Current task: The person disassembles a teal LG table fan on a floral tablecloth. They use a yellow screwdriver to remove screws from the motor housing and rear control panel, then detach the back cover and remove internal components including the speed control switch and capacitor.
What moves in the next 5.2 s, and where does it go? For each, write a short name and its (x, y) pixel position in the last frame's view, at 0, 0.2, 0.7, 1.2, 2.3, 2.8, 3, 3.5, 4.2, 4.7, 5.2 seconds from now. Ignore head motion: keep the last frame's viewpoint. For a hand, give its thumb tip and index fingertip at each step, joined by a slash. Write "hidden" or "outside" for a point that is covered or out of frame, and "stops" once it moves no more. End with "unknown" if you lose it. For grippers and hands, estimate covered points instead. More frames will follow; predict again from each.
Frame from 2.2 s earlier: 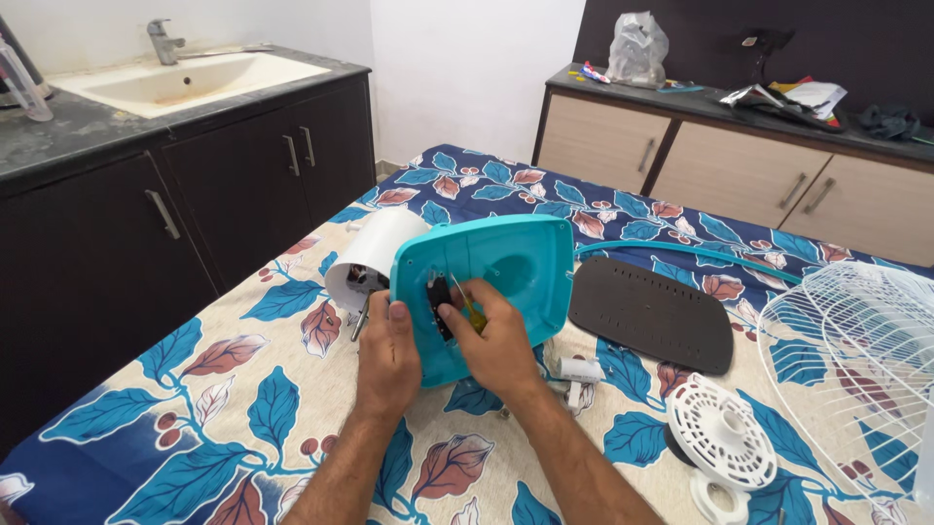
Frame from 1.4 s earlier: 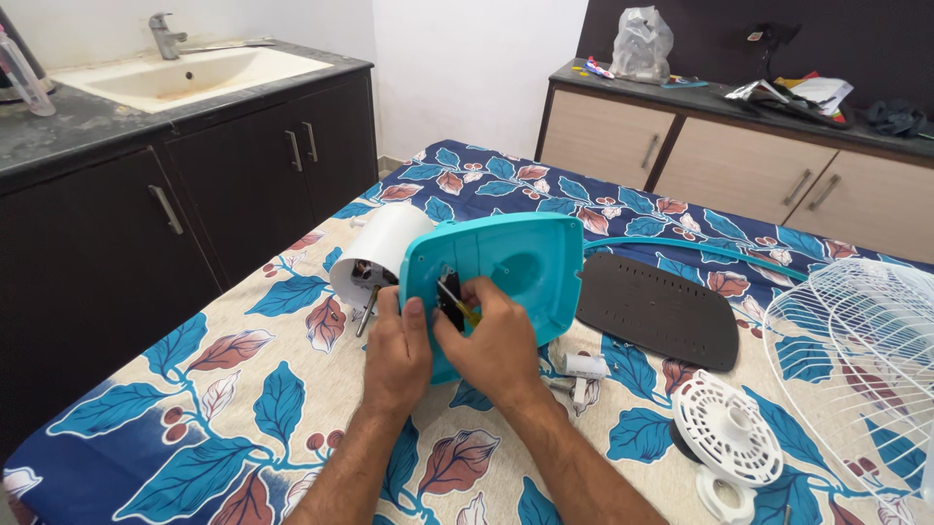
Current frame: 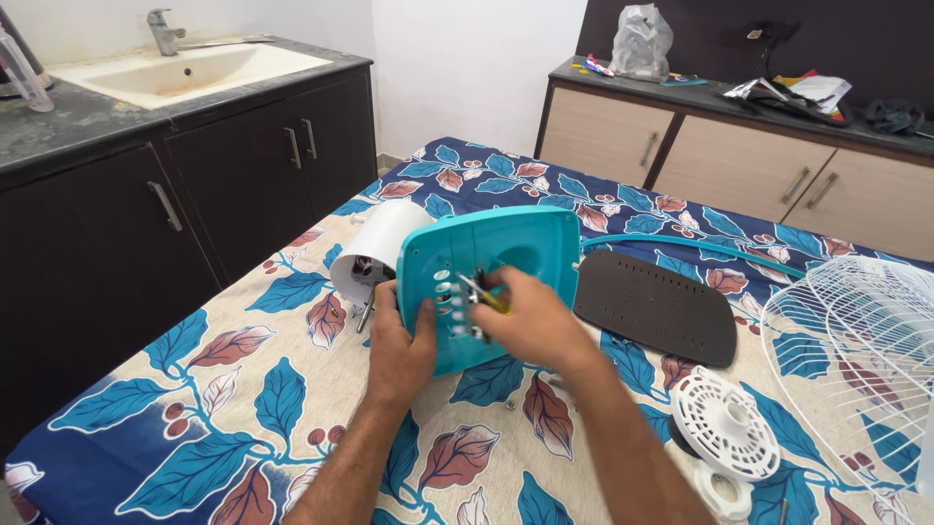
teal fan base with neck: (489, 277) (489, 283) (489, 284) (485, 284) (509, 266) (559, 245) (556, 232) (504, 200) (514, 224) stops
yellow screwdriver: (489, 298) (558, 309) (632, 283) (507, 259) (544, 283) (531, 265) (527, 260) (517, 246) (718, 384) (737, 334) (685, 372)
black speed control switch: (479, 303) (561, 348) (612, 359) stops
white perforated motor cover: (724, 421) (724, 421) (724, 421) (724, 421) (724, 421) (724, 421) (724, 421) (724, 421) (742, 443) (715, 340) (699, 325)
black round blade cap: (677, 435) (677, 435) (677, 435) (677, 435) (677, 435) (677, 435) (677, 435) (677, 435) (677, 435) (677, 435) (695, 399)
left hand: (428, 297)/(412, 287) (428, 298)/(414, 287) (428, 300)/(413, 289) (434, 303)/(416, 289) (501, 339)/(451, 268) (503, 350)/(491, 300) (488, 333)/(482, 298) (477, 327)/(474, 296) (497, 355)/(489, 342) (498, 364)/(488, 355) (497, 364)/(487, 356)
right hand: (471, 312)/(485, 289) (557, 337)/(565, 340) (609, 299)/(624, 309) (510, 277)/(500, 280) (519, 286)/(518, 273) (526, 269)/(557, 268) (534, 251)/(562, 254) (494, 252)/(514, 254) (713, 415)/(729, 385) (707, 361)/(729, 327) (686, 404)/(700, 388)

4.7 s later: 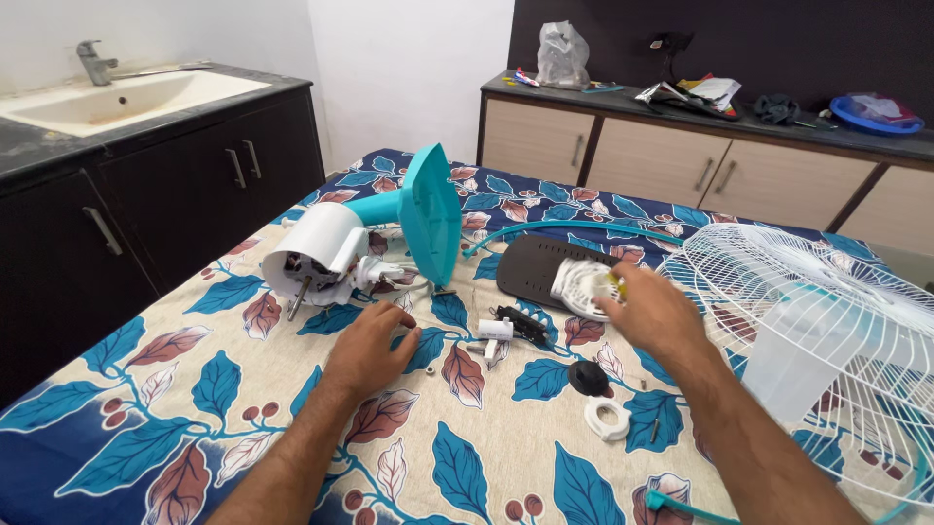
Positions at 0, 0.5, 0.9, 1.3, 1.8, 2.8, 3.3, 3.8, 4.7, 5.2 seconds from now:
yellow screwdriver: (619, 287) (586, 327) (577, 338) (581, 369) (557, 346) (510, 303) (500, 296) (481, 309) (479, 283) (471, 297)
black speed control switch: (521, 324) (521, 324) (521, 324) (521, 324) (521, 324) (497, 302) (485, 296) (513, 288) (526, 283) (526, 283)
black round blade cap: (588, 378) (588, 346) (549, 295) stops
white plastic ring nut: (607, 419) (607, 419) (607, 419) (610, 424) (607, 388) (603, 331) stops
white cylindrical capacitor: (495, 330) (495, 330) (495, 330) (495, 330) (495, 330) (477, 329) (477, 323) (477, 301) (477, 268) (477, 268)
left hand: (418, 333)/(410, 327) (417, 333)/(409, 328) (417, 331)/(410, 327) (417, 332)/(410, 328) (418, 330)/(411, 326) (423, 344)/(420, 335) (412, 332)/(420, 317) (413, 329)/(411, 314) (413, 327)/(409, 317) (351, 283)/(342, 280)
right hand: (595, 312)/(615, 282) (586, 353)/(600, 340) (579, 365)/(595, 359) (590, 424)/(621, 403) (586, 337)/(608, 311) (495, 317)/(510, 296) (486, 296)/(497, 291) (479, 316)/(492, 294) (467, 284)/(480, 264) (460, 296)/(463, 275)

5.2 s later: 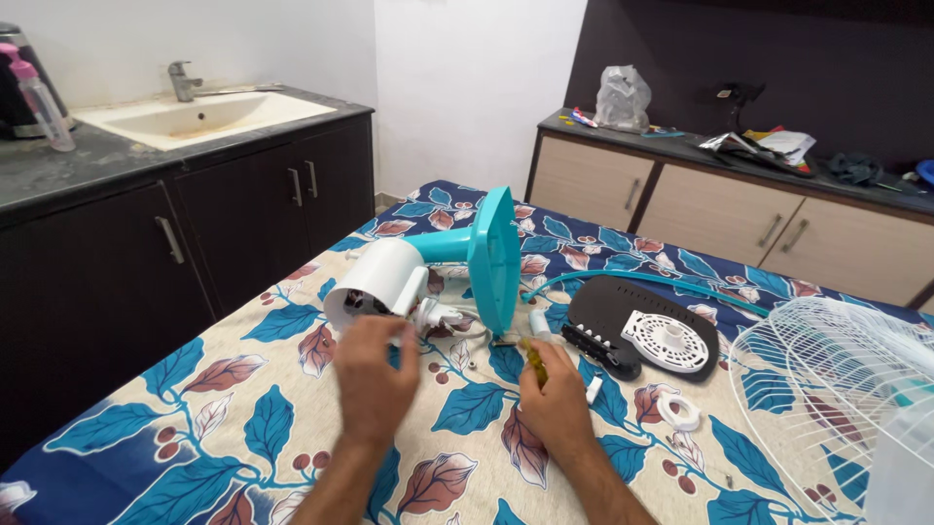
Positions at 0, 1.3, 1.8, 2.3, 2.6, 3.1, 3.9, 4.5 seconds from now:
yellow screwdriver: (534, 360) (550, 346) (548, 356) stops
fan motor in white housing: (376, 287) (379, 290) (380, 287) (379, 289) (389, 305) (414, 392) (432, 387) (432, 384)
left hand: (413, 336)/(405, 331) (362, 331)/(353, 336) (360, 332)/(358, 337) (358, 325)/(358, 332) (365, 324)/(356, 333) (387, 350)/(376, 337) (452, 413)/(453, 341) (459, 412)/(454, 340)
right hand: (525, 359)/(528, 337) (553, 352)/(564, 337) (391, 338)/(424, 294) (405, 340)/(420, 314) (412, 346)/(429, 324) (468, 387)/(476, 373) (488, 378)/(492, 377) (505, 363)/(500, 388)

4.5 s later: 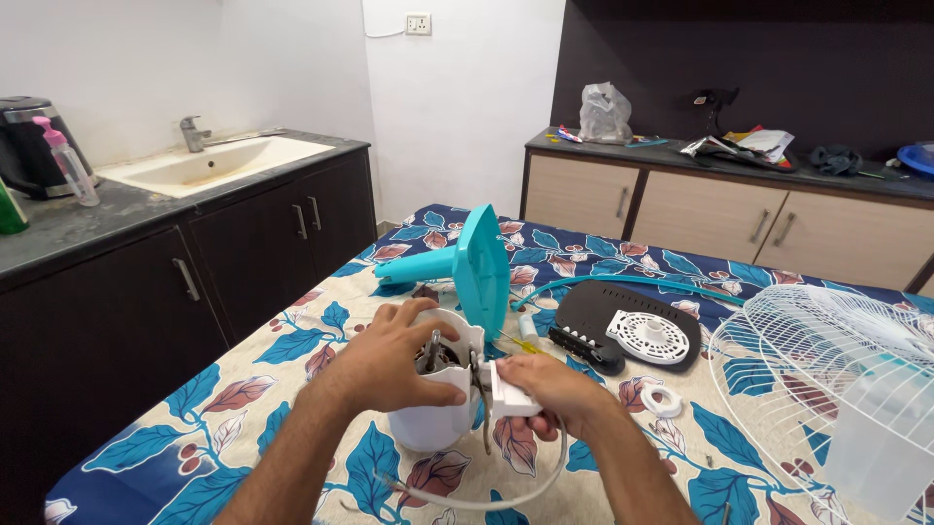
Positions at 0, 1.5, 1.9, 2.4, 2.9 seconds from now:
fan motor in white housing: (432, 386) (434, 382) (426, 390) (417, 387) (411, 389)
left hand: (456, 408)/(450, 344) (438, 319)/(440, 330) (438, 299)/(437, 322) (420, 291)/(438, 305) (396, 297)/(425, 311)
right hand: (498, 362)/(496, 387) (501, 374)/(492, 365) (500, 368)/(491, 363) (489, 364)/(482, 348) (469, 375)/(471, 364)

